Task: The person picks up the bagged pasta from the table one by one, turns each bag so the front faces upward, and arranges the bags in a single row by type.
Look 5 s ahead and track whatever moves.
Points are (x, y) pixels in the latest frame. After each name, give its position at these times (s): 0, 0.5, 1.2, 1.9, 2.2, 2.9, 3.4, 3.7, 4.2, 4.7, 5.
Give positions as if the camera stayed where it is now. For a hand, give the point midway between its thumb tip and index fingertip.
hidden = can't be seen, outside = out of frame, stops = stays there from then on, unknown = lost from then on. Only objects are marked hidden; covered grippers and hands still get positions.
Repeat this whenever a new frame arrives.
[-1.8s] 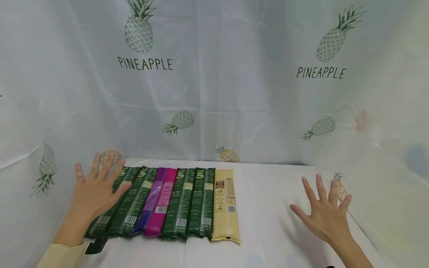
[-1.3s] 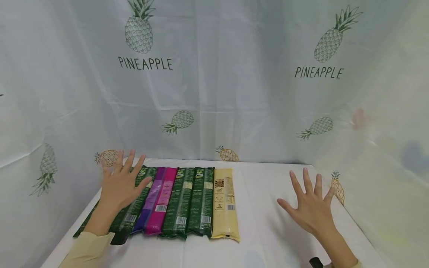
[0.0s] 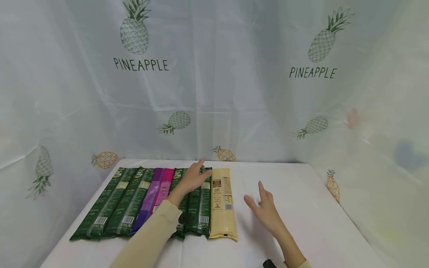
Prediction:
yellow pasta bag: (223, 203) (223, 203) (222, 202) (224, 202) (224, 201) (225, 195) (226, 194) (226, 194) (228, 192) stops
left hand: (209, 165) (214, 170) (217, 179) (221, 175) (221, 176) (218, 166) (220, 163) (221, 164) (223, 163) (229, 160) (226, 160)
right hand: (255, 191) (243, 196) (228, 211) (229, 213) (229, 213) (230, 207) stops

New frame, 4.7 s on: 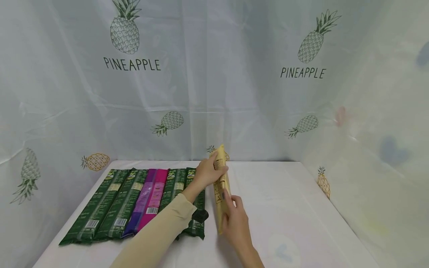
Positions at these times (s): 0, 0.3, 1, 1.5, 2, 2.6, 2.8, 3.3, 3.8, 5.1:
left hand: (223, 159) (220, 160) (217, 159) (218, 158) (219, 157) (217, 157) (216, 158) (213, 156) stops

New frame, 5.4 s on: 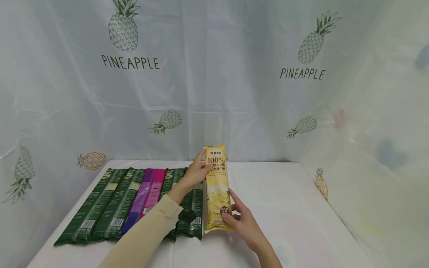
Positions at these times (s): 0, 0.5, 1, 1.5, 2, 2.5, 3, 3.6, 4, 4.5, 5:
yellow pasta bag: (218, 189) (221, 190) (228, 189) (239, 188) (249, 190) (252, 193) (260, 193) (265, 192) stops
left hand: (209, 156) (211, 160) (219, 162) (229, 165) (239, 168) (240, 172) (249, 172) (255, 177) stops
right hand: (225, 203) (229, 204) (237, 202) (249, 201) (261, 203) (264, 207) (273, 206) (279, 206) stops

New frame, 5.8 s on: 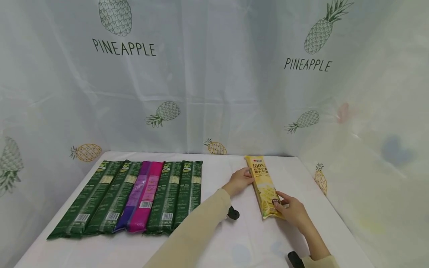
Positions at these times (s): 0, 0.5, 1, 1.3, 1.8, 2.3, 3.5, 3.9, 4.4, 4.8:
purple and pink pasta bag: (141, 196) (141, 196) (141, 196) (141, 196) (141, 196) (141, 196) (143, 195) (143, 195) (162, 181) (190, 179)
left hand: (255, 175) (244, 173) (198, 156) (167, 151) (144, 157) (140, 164) (142, 169) (140, 167) (154, 149) (180, 145)
right hand: (279, 201) (270, 200) (238, 199) (211, 201) (163, 207) (142, 208) unknown

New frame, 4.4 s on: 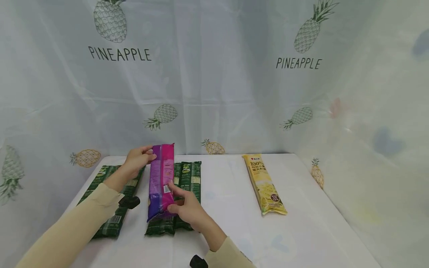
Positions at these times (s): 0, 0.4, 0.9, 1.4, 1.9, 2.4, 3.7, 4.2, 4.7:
purple and pink pasta bag: (162, 182) (189, 178) (203, 184) (206, 183) (205, 183) (205, 182) (207, 179) stops
left hand: (153, 151) (178, 146) (193, 151) (197, 151) (208, 153) (211, 153) (204, 149) stops
right hand: (167, 198) (196, 192) (209, 196) (212, 195) (211, 195) (210, 195) (208, 192) stops

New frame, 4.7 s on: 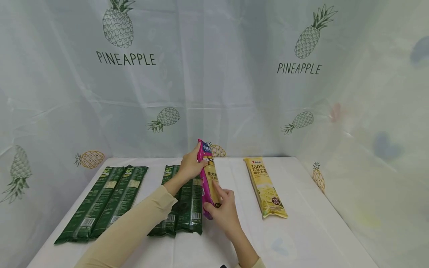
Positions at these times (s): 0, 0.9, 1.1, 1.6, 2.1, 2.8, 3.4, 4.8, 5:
purple and pink pasta bag: (209, 179) (209, 180) (210, 180) (209, 181) (210, 183) (212, 185) (211, 186) (230, 185) (234, 185)
left hand: (204, 151) (204, 149) (203, 149) (203, 151) (202, 152) (204, 153) (205, 155) (220, 160) (224, 161)
right hand: (209, 194) (214, 190) (214, 190) (213, 191) (216, 191) (221, 195) (219, 197) (240, 196) (245, 196)

